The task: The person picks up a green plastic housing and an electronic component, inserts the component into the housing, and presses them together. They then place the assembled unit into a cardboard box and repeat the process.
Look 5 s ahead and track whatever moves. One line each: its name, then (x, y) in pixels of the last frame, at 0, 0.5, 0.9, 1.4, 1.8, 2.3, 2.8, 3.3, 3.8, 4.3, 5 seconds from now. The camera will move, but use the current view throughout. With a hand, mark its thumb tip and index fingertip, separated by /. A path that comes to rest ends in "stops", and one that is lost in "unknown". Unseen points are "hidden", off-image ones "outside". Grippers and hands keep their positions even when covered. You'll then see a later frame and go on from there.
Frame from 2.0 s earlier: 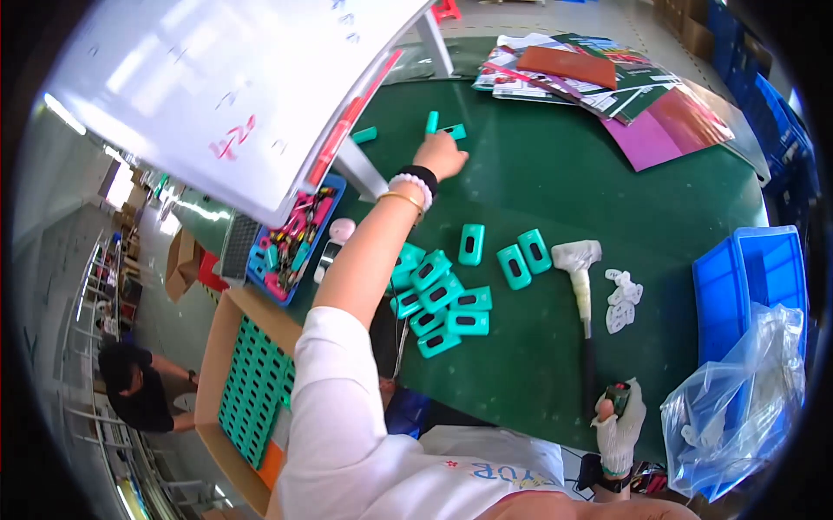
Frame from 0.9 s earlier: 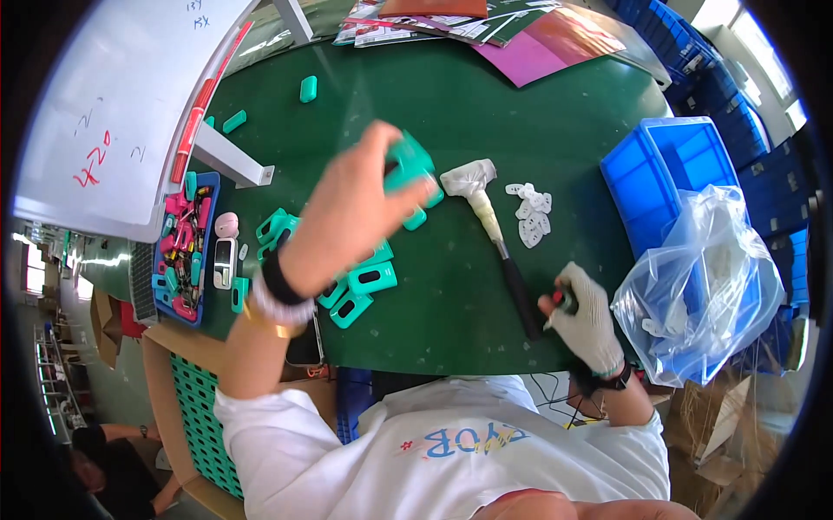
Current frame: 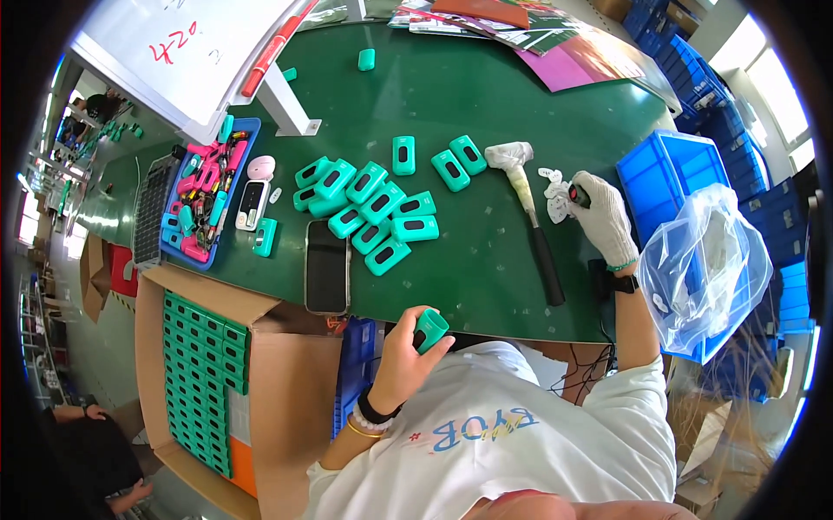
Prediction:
green plastic housing: (429, 330) (432, 331) (440, 329) (441, 343) (440, 342) (439, 352) (450, 287) (460, 212) (421, 342) (423, 349) (434, 352)
dark electronic component with red tip: (578, 196) (590, 202) (556, 292) (464, 344) (468, 377) (495, 363) (526, 352) (537, 330) (478, 252) (446, 370) (465, 385)
small white oval insert: hidden (576, 208) (516, 288) (487, 312) (464, 330) (438, 350) (464, 303) (491, 248) hidden hidden (437, 352)
left hand: (451, 339)/(434, 315) (456, 341)/(438, 314) (454, 333)/(442, 310) (444, 340)/(441, 325) (451, 340)/(439, 324) (456, 351)/(446, 328) (466, 241)/(481, 229) (448, 236)/(465, 214) (448, 350)/(422, 322) (437, 348)/(422, 332) (448, 354)/(436, 335)
right hand: (572, 201)/(580, 192) (578, 210)/(584, 200) (540, 292)/(539, 280) (467, 355)/(464, 333) (469, 381)/(459, 352) (475, 375)/(476, 346) (507, 351)/(514, 332) (526, 332)/(531, 310) (488, 260)/(484, 240) (462, 373)/(446, 351) (467, 378)/(456, 360)

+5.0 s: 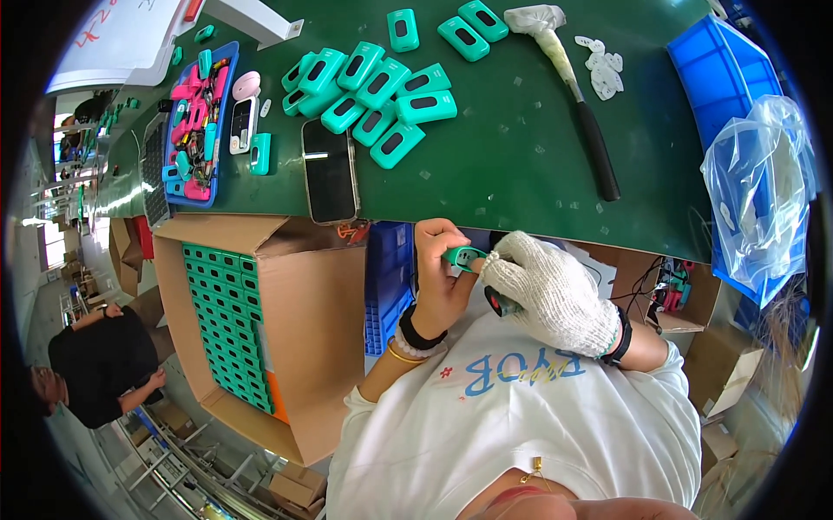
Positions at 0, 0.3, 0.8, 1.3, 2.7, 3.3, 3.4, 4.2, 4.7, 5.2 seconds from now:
green plastic housing: (463, 259) (472, 251) (491, 259) (501, 280) (446, 279) (243, 391) (263, 387) hidden hidden hidden
dark electronic component with red tip: (500, 302) (495, 295) (522, 261) (540, 265) (503, 284) (483, 265) (480, 262) (527, 223) (619, 196) (622, 221)
left hand: (480, 260)/(463, 238) (480, 262)/(477, 236) (493, 273)/(496, 237) (512, 300)/(512, 262) (428, 298)/(416, 268) (231, 391)/(233, 387) (253, 386)/(254, 385) (239, 297)/(233, 306) (190, 217)/(184, 233) outside
right hand: (502, 291)/(488, 270) (511, 300)/(491, 266) (516, 296)/(534, 250) (520, 288)/(528, 251) (505, 305)/(486, 274) (486, 286)/(479, 245) (482, 284)/(479, 246) (514, 246)/(519, 203) (609, 209)/(605, 202) (604, 230)/(606, 215)

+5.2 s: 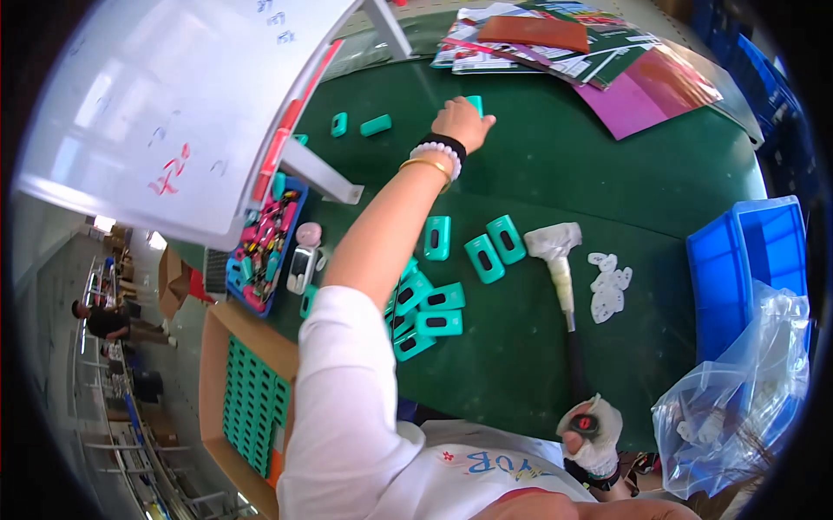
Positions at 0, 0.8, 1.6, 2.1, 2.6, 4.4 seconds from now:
green plastic housing: (474, 107) (491, 347) (457, 424) (468, 427) (476, 435) (457, 440)
dark electronic component with red tip: (584, 425) (639, 355) (642, 327) (502, 451) (486, 462) (486, 480)
small white oval insert: hidden hidden (615, 317) (477, 440) hidden (460, 436)
left hand: (492, 125)/(461, 111) (482, 344)/(502, 333) (475, 437)/(467, 415) (483, 434)/(477, 418) (480, 441)/(487, 427) (476, 444)/(472, 429)
right hand: (561, 434)/(576, 416) (630, 351)/(630, 344) (621, 332)/(624, 321) (497, 442)/(497, 436) (499, 457)/(496, 442) (485, 476)/(470, 450)

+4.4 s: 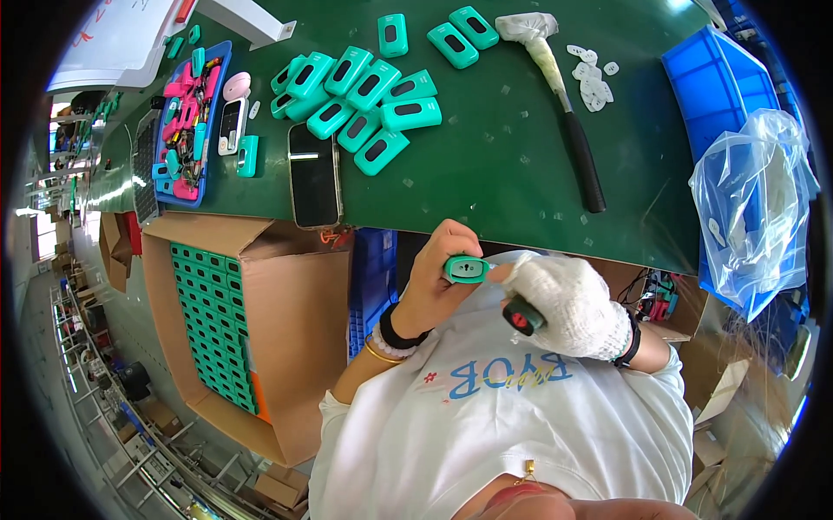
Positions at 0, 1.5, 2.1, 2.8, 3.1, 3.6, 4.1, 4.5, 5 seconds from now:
green plastic housing: (466, 270) (261, 289) (243, 310) (251, 302) (246, 309) (356, 273) (422, 279) (444, 279) (437, 273)
dark electronic component with red tip: (522, 316) (516, 301) (508, 311) (502, 298) (481, 298) (485, 276) (455, 283) (487, 256) (480, 277)
small white oval insert: (466, 269) hidden hidden hidden hidden (355, 270) hidden hidden hidden
left hand: (487, 278)/(481, 252) (290, 277)/(248, 263) (255, 297)/(242, 290) (259, 292)/(237, 282) (251, 293)/(235, 283) (378, 274)/(341, 254) (434, 293)/(406, 272) (457, 299)/(434, 257) (441, 297)/(415, 252)
right hand: (515, 314)/(493, 273) (511, 309)/(483, 273) (505, 315)/(504, 301) (492, 309)/(510, 281) (475, 313)/(484, 282) (482, 295)/(485, 269) (460, 305)/(461, 265) (469, 280)/(482, 251) (467, 295)/(464, 280)

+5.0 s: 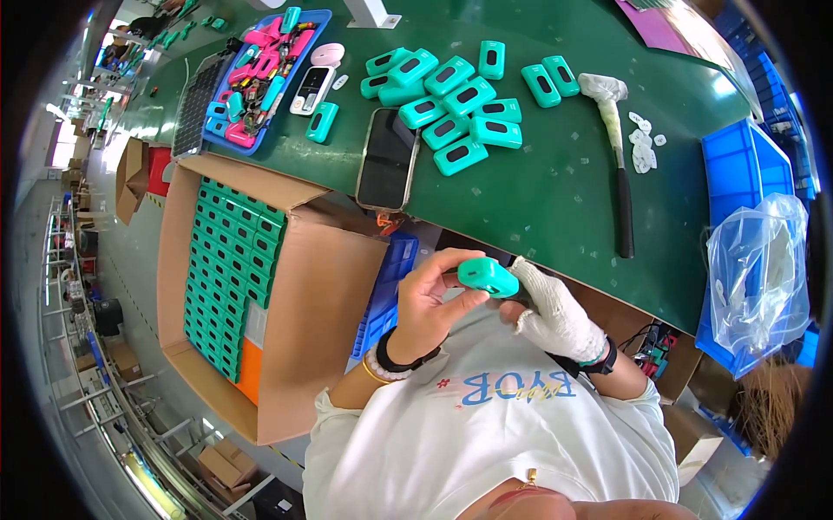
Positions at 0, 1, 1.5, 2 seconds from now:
green plastic housing: (487, 276) (225, 277) (263, 308) hidden
dark electronic component with red tip: (518, 291) (494, 272) (494, 268) (522, 253)
left hand: (484, 299)/(472, 252) (216, 282)/(219, 279) (259, 312)/(257, 315) (258, 255)/(238, 258)
right hand: (504, 304)/(502, 291) (501, 297)/(504, 257) (494, 289)/(498, 254) (516, 270)/(523, 240)

